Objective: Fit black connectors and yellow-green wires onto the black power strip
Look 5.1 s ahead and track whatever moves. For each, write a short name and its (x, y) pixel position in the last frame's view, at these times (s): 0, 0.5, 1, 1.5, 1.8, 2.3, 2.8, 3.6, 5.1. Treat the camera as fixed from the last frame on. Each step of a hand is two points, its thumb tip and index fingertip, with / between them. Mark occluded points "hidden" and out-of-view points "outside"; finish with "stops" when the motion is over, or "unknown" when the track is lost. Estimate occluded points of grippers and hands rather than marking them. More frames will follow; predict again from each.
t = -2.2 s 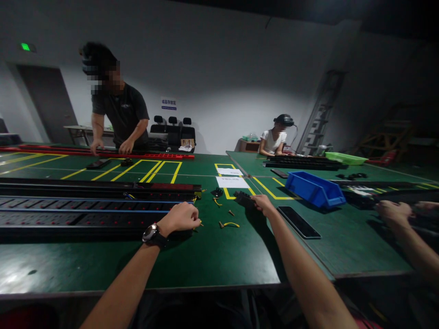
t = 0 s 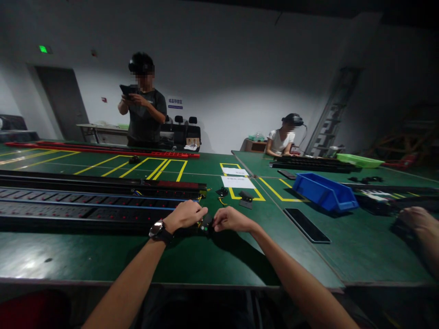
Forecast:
curved yellow-green wire: (235, 223) (235, 223) (235, 223) (235, 223) (235, 223) (235, 223) (235, 223) (235, 223) (223, 215)
left hand: (207, 208)/(198, 221) (207, 210)/(198, 222) (209, 202)/(198, 218) (205, 200)/(195, 214) (204, 199)/(195, 212) (202, 198)/(194, 211) (202, 197)/(194, 209) (202, 197)/(194, 209) (212, 212)/(213, 211)
right hand: (214, 233)/(215, 229) (206, 230)/(206, 226) (228, 195)/(229, 198) (235, 196)/(237, 199) (235, 196)/(237, 200) (236, 197)/(237, 198) (235, 197)/(236, 200) (230, 205)/(232, 206) (213, 208)/(216, 209)

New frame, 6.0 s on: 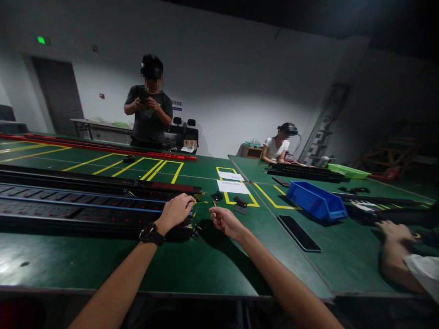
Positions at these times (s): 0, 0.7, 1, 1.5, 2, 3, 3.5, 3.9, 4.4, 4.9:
left hand: (193, 202)/(195, 203) (192, 203)/(191, 206) (193, 205)/(191, 209) (193, 205)/(190, 210) (196, 209)/(195, 210) stops
right hand: (210, 209)/(211, 211) (209, 210)/(210, 212) (209, 211)/(209, 212) (208, 211)/(208, 214) (207, 212)/(208, 215) (207, 213)/(208, 215) (207, 214)/(207, 216) (207, 214)/(207, 216) (245, 204)/(242, 197) (241, 206)/(242, 204)

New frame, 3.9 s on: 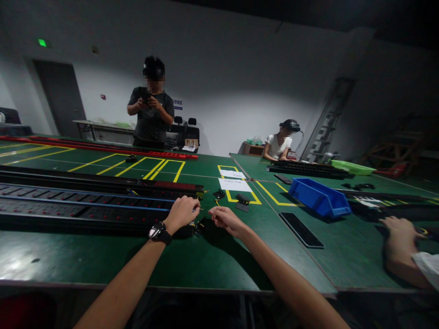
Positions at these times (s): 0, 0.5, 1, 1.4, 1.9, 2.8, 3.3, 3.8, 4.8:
black connector block: (242, 207) (242, 207) (242, 207) (242, 207) (248, 207) (202, 214) stops
right hand: (209, 212)/(209, 214) (246, 202)/(244, 194) (243, 204)/(244, 201) (236, 205)/(245, 204) (250, 209)/(250, 207) (207, 222)/(197, 208) (206, 225)/(197, 208) (202, 227)/(198, 221) (221, 208)/(215, 205)

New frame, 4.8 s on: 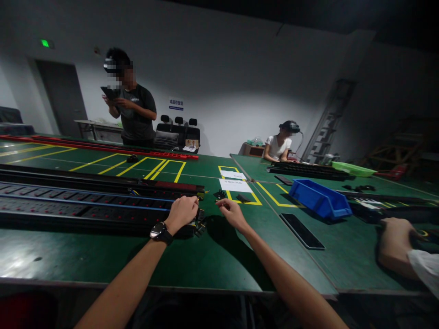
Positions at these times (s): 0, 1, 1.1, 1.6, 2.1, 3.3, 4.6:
short yellow-green wire: hidden (228, 211) (229, 212) (218, 207) (210, 208) (197, 198) (196, 199)
left hand: (194, 203)/(196, 207) (197, 203)/(194, 208) (197, 203)/(194, 208) (198, 203)/(196, 207) (206, 211)/(205, 211) (192, 196)/(191, 198) (191, 196)/(192, 197)
right hand: (222, 208)/(216, 206) (229, 212)/(227, 211) (231, 215)/(227, 212) (216, 210)/(217, 207) (211, 210)/(213, 206) (203, 201)/(198, 197) (201, 198)/(197, 198)

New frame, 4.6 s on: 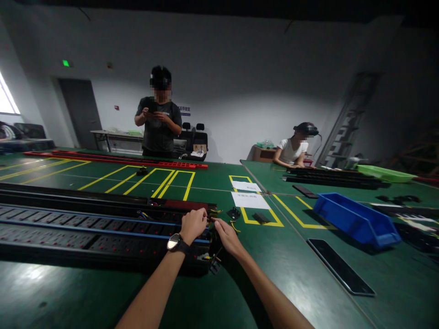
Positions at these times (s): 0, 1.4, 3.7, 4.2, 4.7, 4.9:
black connector block: (261, 218) (261, 218) (261, 218) (261, 219) (262, 220) (260, 208)
right hand: (216, 221)/(210, 219) (217, 223)/(212, 218) (264, 217)/(265, 220) (265, 218)/(264, 216) (265, 215)/(266, 213) (262, 211)/(263, 212)

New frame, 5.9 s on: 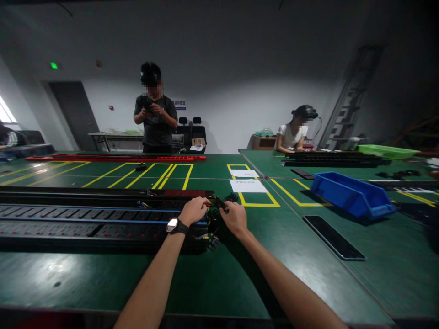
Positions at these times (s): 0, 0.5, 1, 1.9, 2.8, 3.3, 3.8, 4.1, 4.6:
black connector block: (219, 203) (218, 209) (217, 208) (217, 208) (216, 210) (215, 209) (214, 211) stops
right hand: (223, 208)/(222, 207) (220, 212)/(218, 209) (219, 211)/(215, 206) (219, 213)/(215, 208) (217, 214)/(212, 205) (218, 211)/(213, 206) (216, 211)/(211, 205) (217, 214)/(209, 205) (218, 216)/(210, 205)

